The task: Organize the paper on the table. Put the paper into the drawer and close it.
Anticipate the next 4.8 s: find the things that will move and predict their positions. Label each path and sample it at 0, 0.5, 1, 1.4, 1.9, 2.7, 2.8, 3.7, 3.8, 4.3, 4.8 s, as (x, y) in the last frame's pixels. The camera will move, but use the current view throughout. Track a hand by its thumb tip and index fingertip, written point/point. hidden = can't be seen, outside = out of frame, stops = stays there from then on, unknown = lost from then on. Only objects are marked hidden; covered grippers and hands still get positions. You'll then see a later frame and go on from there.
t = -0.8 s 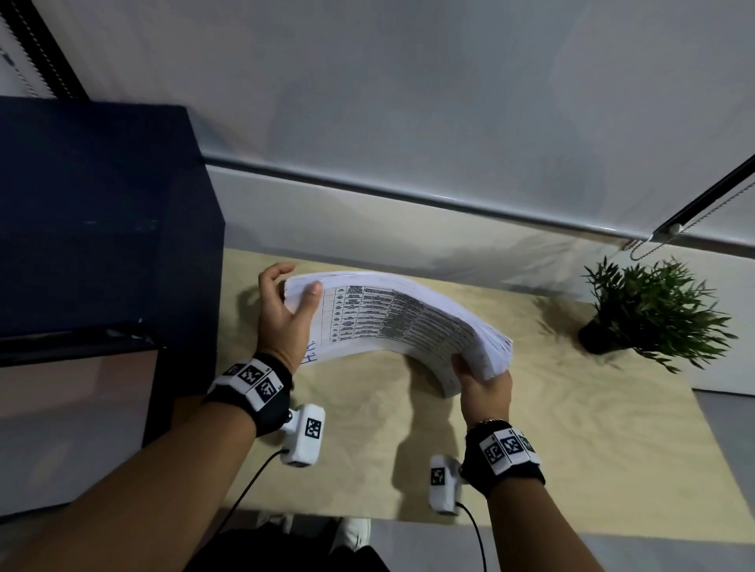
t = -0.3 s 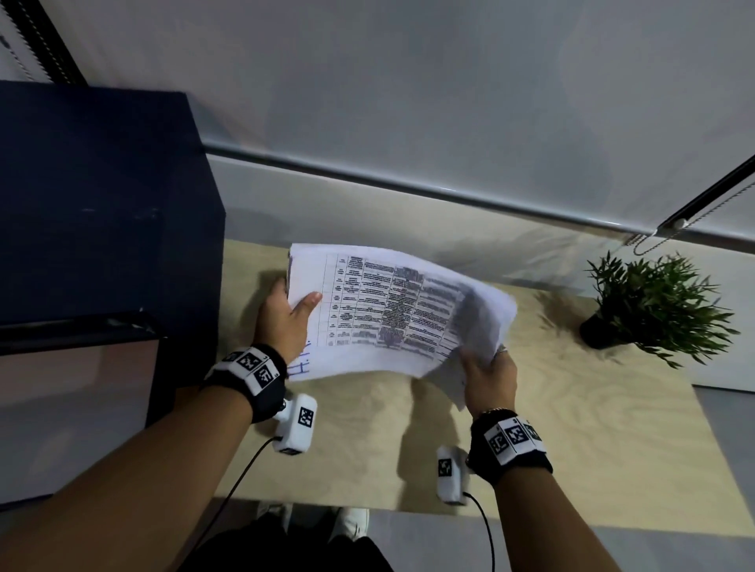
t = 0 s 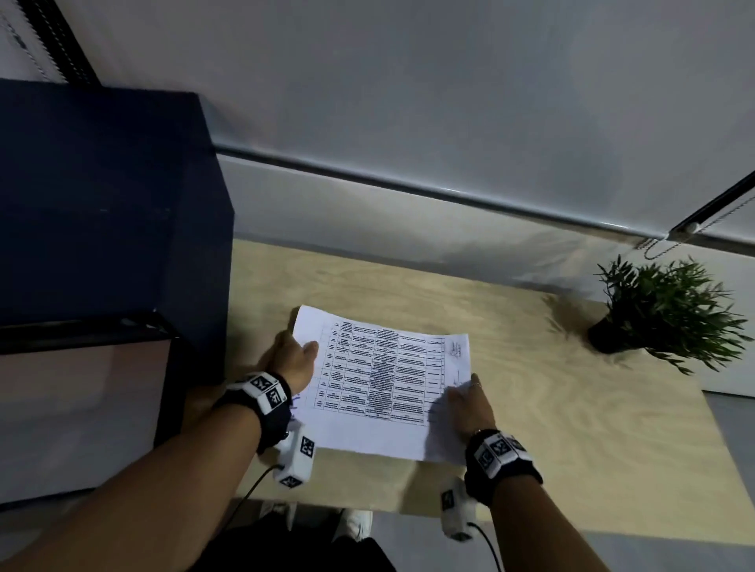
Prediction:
stack of printed white paper marked H.R.: (382, 381) (383, 383) (424, 297) (411, 326) (396, 366) (336, 319) (286, 329) outside outside outside outside
left hand: (313, 341)/(290, 342) (310, 340)/(297, 356) (331, 294)/(324, 284) (324, 303)/(318, 294) (321, 338)/(311, 327) (160, 345)/(161, 315) (72, 368)/(82, 339) outside outside outside outside
right hand: (449, 388)/(461, 379) (467, 395)/(465, 396) (495, 350)/(495, 344) (491, 361)/(499, 354) (467, 407)/(500, 409) (452, 311)/(455, 303) (409, 309)/(414, 292) (124, 448)/(137, 480) (96, 475)/(115, 501) (136, 460)/(124, 480) (187, 448)/(157, 428)

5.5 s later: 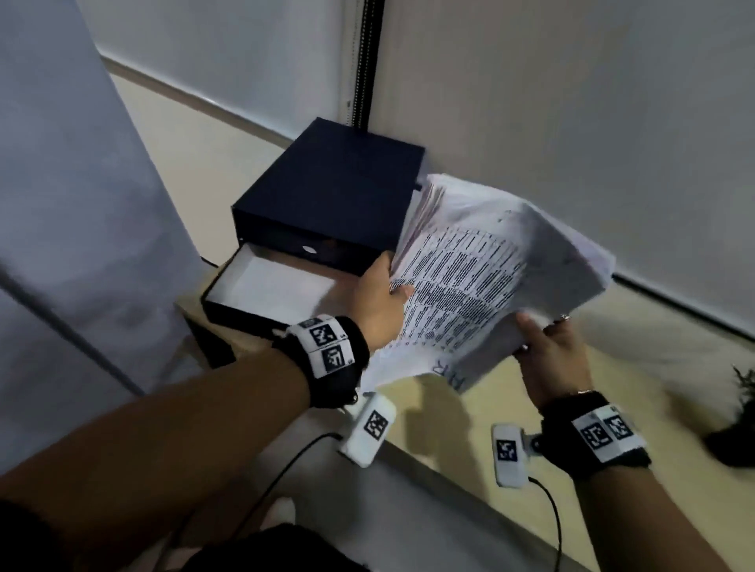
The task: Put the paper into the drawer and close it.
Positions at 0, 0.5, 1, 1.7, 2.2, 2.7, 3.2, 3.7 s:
stack of printed white paper marked H.R.: (474, 287) (488, 333) (478, 351) (459, 334) (289, 373) (285, 323) (292, 293) (300, 288)
left hand: (407, 285)/(408, 261) (435, 326)/(425, 304) (433, 333)/(413, 320) (419, 307)/(406, 291) (213, 360)/(228, 341) (223, 320)/(227, 316) (249, 278)/(228, 290) (240, 272)/(249, 265)
right hand: (518, 303)/(516, 302) (494, 365)/(498, 365) (505, 373)/(526, 372) (511, 370)/(510, 348) (361, 387)/(348, 380) (357, 332)/(338, 348) (354, 319)/(355, 316) (352, 297)/(352, 290)

